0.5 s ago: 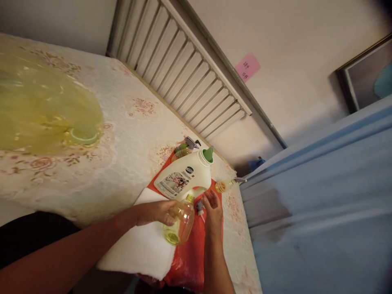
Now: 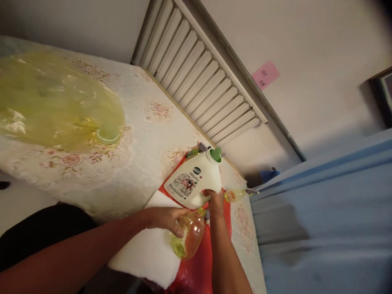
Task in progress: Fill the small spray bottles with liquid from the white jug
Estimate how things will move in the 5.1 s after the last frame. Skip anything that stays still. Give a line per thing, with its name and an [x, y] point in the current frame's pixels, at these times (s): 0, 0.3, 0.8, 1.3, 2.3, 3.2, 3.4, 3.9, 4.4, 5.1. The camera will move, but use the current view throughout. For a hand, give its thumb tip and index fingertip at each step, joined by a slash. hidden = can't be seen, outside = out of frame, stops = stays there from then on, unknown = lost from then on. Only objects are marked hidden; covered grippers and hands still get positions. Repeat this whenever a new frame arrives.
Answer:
white jug with green spout: [196, 180] [190, 170] [236, 177] [243, 225] [231, 237] [232, 235] stops
small clear yellow bottle: [189, 234] [189, 235] [190, 214] [186, 192] stops
left hand: [183, 241]/[197, 222] [181, 245]/[193, 228] [188, 224]/[196, 204] [187, 202]/[188, 183] [188, 202]/[188, 184] [185, 201]/[188, 184] stops
right hand: [208, 189]/[209, 192] [207, 177]/[207, 177] [257, 187]/[259, 191] [262, 219]/[265, 225] [244, 224]/[244, 227] [246, 218]/[245, 221] stops

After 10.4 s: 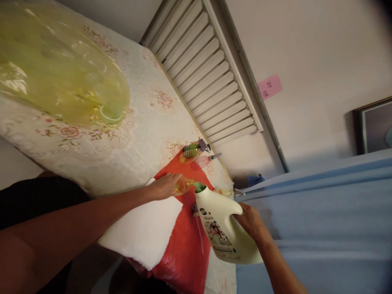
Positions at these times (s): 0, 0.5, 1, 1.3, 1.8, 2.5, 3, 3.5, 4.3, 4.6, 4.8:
white jug with green spout: [224, 227] [223, 227] [223, 227] [224, 228] [224, 227] [220, 227] [222, 213] [215, 189] [198, 174] stops
small clear yellow bottle: hidden [182, 186] [182, 187] [182, 187] [182, 186] [182, 186] [182, 185] [181, 180] [180, 201] [188, 225] [191, 234]
right hand: [234, 212]/[233, 215] [234, 212]/[233, 215] [234, 213]/[233, 216] [234, 212]/[234, 216] [234, 212]/[233, 215] [231, 214]/[231, 217] [235, 211]/[234, 213] [226, 193]/[225, 189] [206, 192]/[208, 185] [198, 213]/[199, 212] unknown

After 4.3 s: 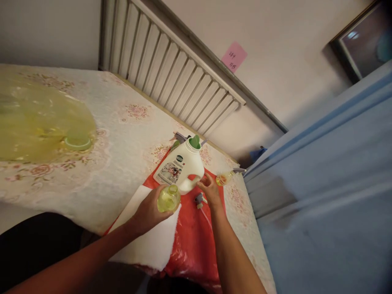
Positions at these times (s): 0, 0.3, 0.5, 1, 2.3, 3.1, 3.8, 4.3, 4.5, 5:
small clear yellow bottle: [168, 199] [186, 219] [193, 226] [194, 229] stops
grey trigger spray head with tube: [199, 200] [199, 200] [203, 202] [215, 206] [227, 229] [250, 226] [233, 219] [216, 218] [214, 217] [219, 216]
left hand: [171, 207]/[168, 186] [185, 230]/[184, 205] [191, 239]/[194, 213] [192, 242]/[196, 214] stops
right hand: [197, 181]/[199, 174] [200, 204]/[201, 203] unknown

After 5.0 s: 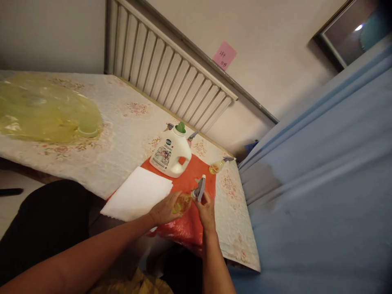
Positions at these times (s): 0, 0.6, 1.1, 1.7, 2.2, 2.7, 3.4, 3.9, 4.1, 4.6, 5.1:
grey trigger spray head with tube: [200, 189] [196, 192] [195, 193] [196, 192] [195, 192] [196, 193] stops
left hand: [180, 215]/[182, 192] [180, 214]/[183, 192] [180, 215]/[183, 192] [180, 214]/[183, 192] [182, 213]/[182, 193] [182, 214]/[184, 192] [190, 200]/[189, 195] [189, 199]/[190, 195] [188, 199]/[190, 192] [187, 198]/[190, 194] [181, 213]/[186, 193]
right hand: [193, 196]/[193, 190] [190, 200]/[189, 195] [188, 199]/[190, 196] [191, 199]/[189, 196] [186, 199]/[190, 198] [186, 197]/[191, 199] [189, 201]/[191, 199] [188, 200]/[188, 194] stops

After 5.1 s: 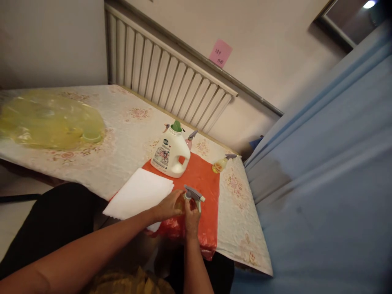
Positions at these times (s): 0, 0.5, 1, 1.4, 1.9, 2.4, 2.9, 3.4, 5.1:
left hand: [182, 212]/[186, 192] [181, 211]/[186, 193] [181, 209]/[185, 193] [182, 209]/[185, 193] [182, 212]/[186, 192] [184, 213]/[187, 193] [185, 212]/[187, 193] [183, 211]/[186, 193] [152, 189]/[154, 186]
right hand: [188, 199]/[189, 194] [187, 199]/[188, 193] [186, 196]/[187, 194] [184, 202]/[188, 194] [190, 198]/[189, 186] [190, 198]/[189, 193] [189, 200]/[190, 193] [186, 199]/[186, 192] unknown

